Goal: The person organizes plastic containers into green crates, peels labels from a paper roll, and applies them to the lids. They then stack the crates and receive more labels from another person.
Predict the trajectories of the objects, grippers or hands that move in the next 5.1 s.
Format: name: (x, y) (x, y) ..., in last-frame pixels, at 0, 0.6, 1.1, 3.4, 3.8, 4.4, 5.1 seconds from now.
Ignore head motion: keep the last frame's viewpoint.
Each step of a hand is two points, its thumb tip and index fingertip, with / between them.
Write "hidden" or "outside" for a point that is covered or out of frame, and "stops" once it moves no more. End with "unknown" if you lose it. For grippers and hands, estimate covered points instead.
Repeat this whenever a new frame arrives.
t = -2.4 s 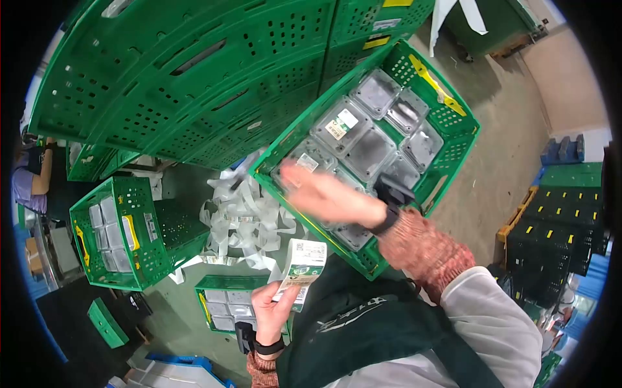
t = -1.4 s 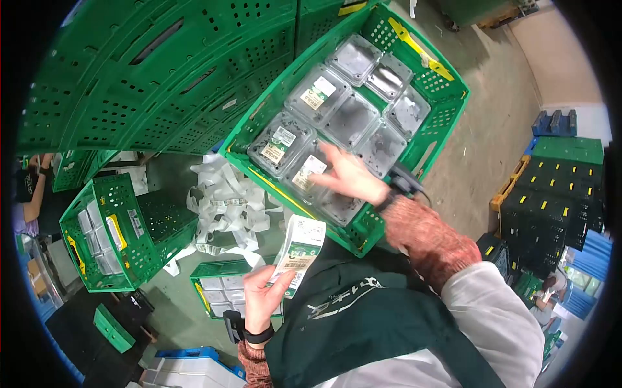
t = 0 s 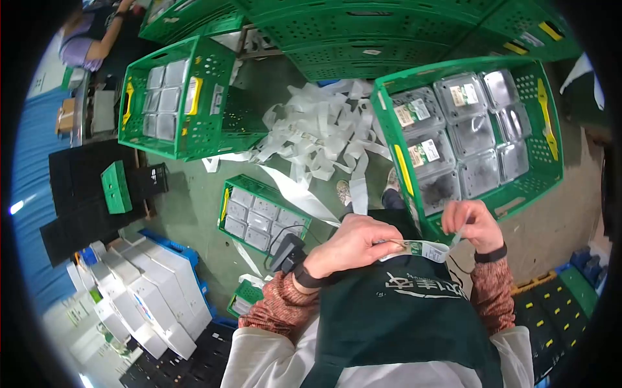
long paper strip of labels: (416, 250) (367, 266) (335, 277) hidden (238, 262) (252, 291) (435, 213)
green and white product label: (457, 236) (443, 191) (443, 190) hidden hidden hidden (434, 195)
left hand: (398, 248)/(397, 244) (353, 273)/(348, 272) (320, 288)/(318, 286) unknown
right hand: (459, 233)/(460, 227) (447, 196)/(448, 192) (443, 191)/(455, 190) unknown

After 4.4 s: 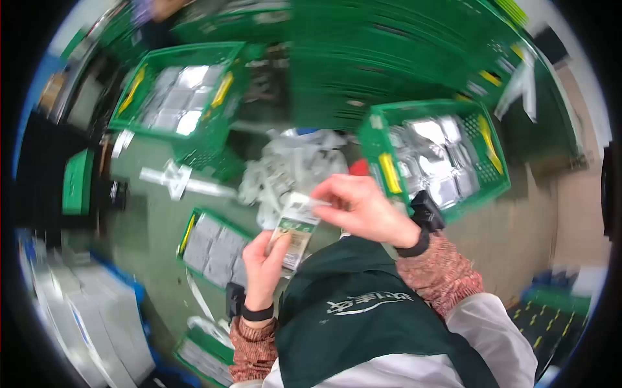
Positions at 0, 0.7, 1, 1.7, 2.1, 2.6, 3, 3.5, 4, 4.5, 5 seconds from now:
long paper strip of labels: (294, 228) (379, 201) (368, 198) (366, 125) (369, 173) (393, 191) (399, 189) (402, 185) (402, 188) (402, 196) (407, 180)
green and white product label: hidden (449, 162) (432, 159) stops
green and white product label: hidden hidden hidden (472, 161) (439, 190) (447, 188) stops
green and white product label: hidden hidden hidden hidden hidden (451, 153) (477, 149) (472, 149) stops
green and white product label: hidden hidden hidden hidden hidden hidden hidden hidden (468, 150) (455, 128) (460, 126)
left hand: (286, 245)/(285, 236) (423, 194)/(419, 192) (411, 172)/(410, 172) (390, 119)/(392, 121) (414, 147)/(417, 147) (443, 156)/(442, 159) (440, 173)/(437, 171) (448, 154)/(448, 155) (453, 158)/(454, 158) (452, 164)/(451, 160) (457, 154)/(456, 153)
right hand: (318, 213)/(311, 197) (463, 162)/(466, 163) (436, 157)/(446, 146) (476, 162)/(479, 163) (439, 193)/(453, 189) (459, 157)/(461, 151) (480, 149)/(486, 147) (463, 160)/(466, 147) (474, 157)/(475, 154) (454, 132)/(463, 128) (477, 153)/(478, 149)

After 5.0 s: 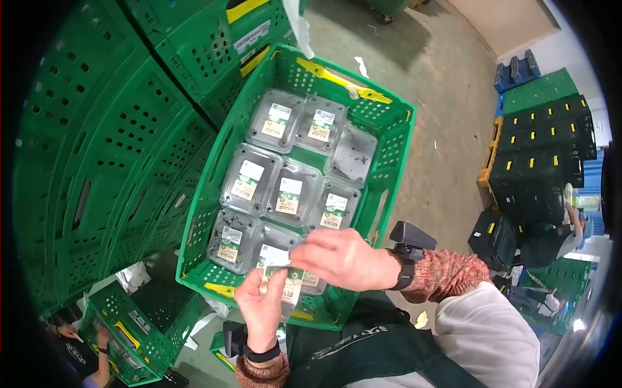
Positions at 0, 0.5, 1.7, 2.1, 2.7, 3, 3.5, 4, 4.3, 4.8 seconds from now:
long paper strip of labels: (280, 272) (334, 310) (357, 333) (347, 333) stops
green and white product label: (282, 260) (350, 161) hidden hidden hidden hidden hidden (351, 165) (351, 165) hidden
clear plastic container: hidden hidden outside (286, 363) (285, 362) (285, 376) outside (218, 256) (245, 228) hidden
pair of clear plastic containers: hidden hidden outside (273, 353) (273, 354) (261, 372) outside (298, 268) (289, 269) (293, 282)
left hand: (282, 276)/(281, 270) (301, 319)/(299, 310) outside (288, 363)/(284, 365) (290, 361)/(284, 363) (293, 378)/(288, 383) outside (218, 237)/(210, 220) (241, 202)/(243, 198) outside/(173, 384)
right hand: (306, 260)/(299, 257) (348, 161)/(352, 139) outside (271, 353)/(266, 348) (276, 354)/(270, 349) (264, 370)/(259, 366) outside (299, 218)/(302, 216) (290, 250)/(301, 236) (271, 381)/(260, 373)

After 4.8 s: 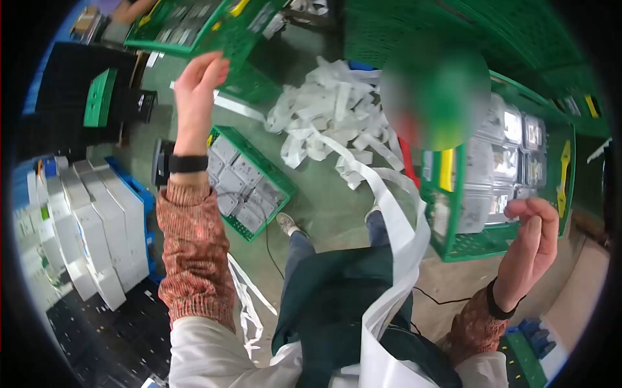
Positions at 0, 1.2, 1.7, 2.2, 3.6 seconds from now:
clear plastic container: hidden (219, 204) (172, 211) (547, 77) hidden
pair of clear plastic containers: hidden (238, 186) (190, 144) (579, 192) hidden
left hand: (219, 60)/(222, 54) (219, 213)/(222, 212) (174, 229)/(178, 221) (531, 87)/(515, 66) (207, 197)/(212, 196)
right hand: (531, 221)/(525, 202) (228, 184)/(235, 178) (191, 144)/(195, 143) (602, 200)/(593, 205) (203, 103)/(206, 82)

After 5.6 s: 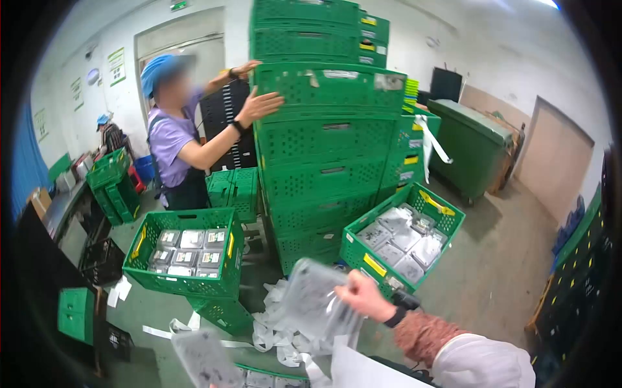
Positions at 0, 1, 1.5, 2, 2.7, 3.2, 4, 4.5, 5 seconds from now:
long paper strip of labels: (364, 369) (364, 369) (364, 369) (364, 369) (367, 323) (349, 330) (357, 337) (356, 342) (354, 348)
green and white product label: hidden hidden hidden hidden (393, 244) (368, 232) stops
green and white product label: hidden hidden hidden hidden hidden hidden (401, 239) (391, 248) (384, 256)

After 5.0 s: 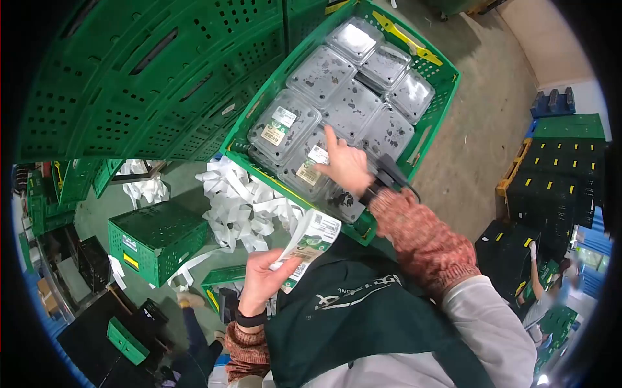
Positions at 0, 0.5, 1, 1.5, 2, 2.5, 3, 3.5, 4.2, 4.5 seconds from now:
long paper strip of labels: (311, 241) (314, 235) (302, 227) (315, 224) (328, 213) (318, 209) (317, 195) (311, 182) (318, 189) (310, 178)
green and white product label: hidden (325, 223) (355, 197) (364, 186) stops
green and white product label: hidden hidden hidden (346, 215) (390, 136) (397, 127) stops
green and white product label: hidden hidden hidden hidden hidden (348, 175) (356, 106) stops
green and white product label: hidden hidden hidden hidden hidden hidden hidden (346, 109) (328, 66) (328, 66)
left hand: (298, 261)/(299, 252) (315, 235)/(314, 236) (301, 255)/(302, 249) (334, 231)/(329, 218) (343, 213)/(344, 206) (341, 185)/(336, 187) (331, 193)/(329, 184) (326, 167)/(325, 162) (329, 165)/(320, 142) (334, 144)/(331, 143)
right hand: (318, 170)/(327, 134) (343, 219)/(352, 216) (357, 196)/(366, 181) (357, 225)/(361, 219) (388, 141)/(401, 119) (373, 170)/(378, 163) (354, 116)/(360, 94) (359, 105)/(363, 99) (348, 143)/(338, 130) (364, 98)/(372, 95)

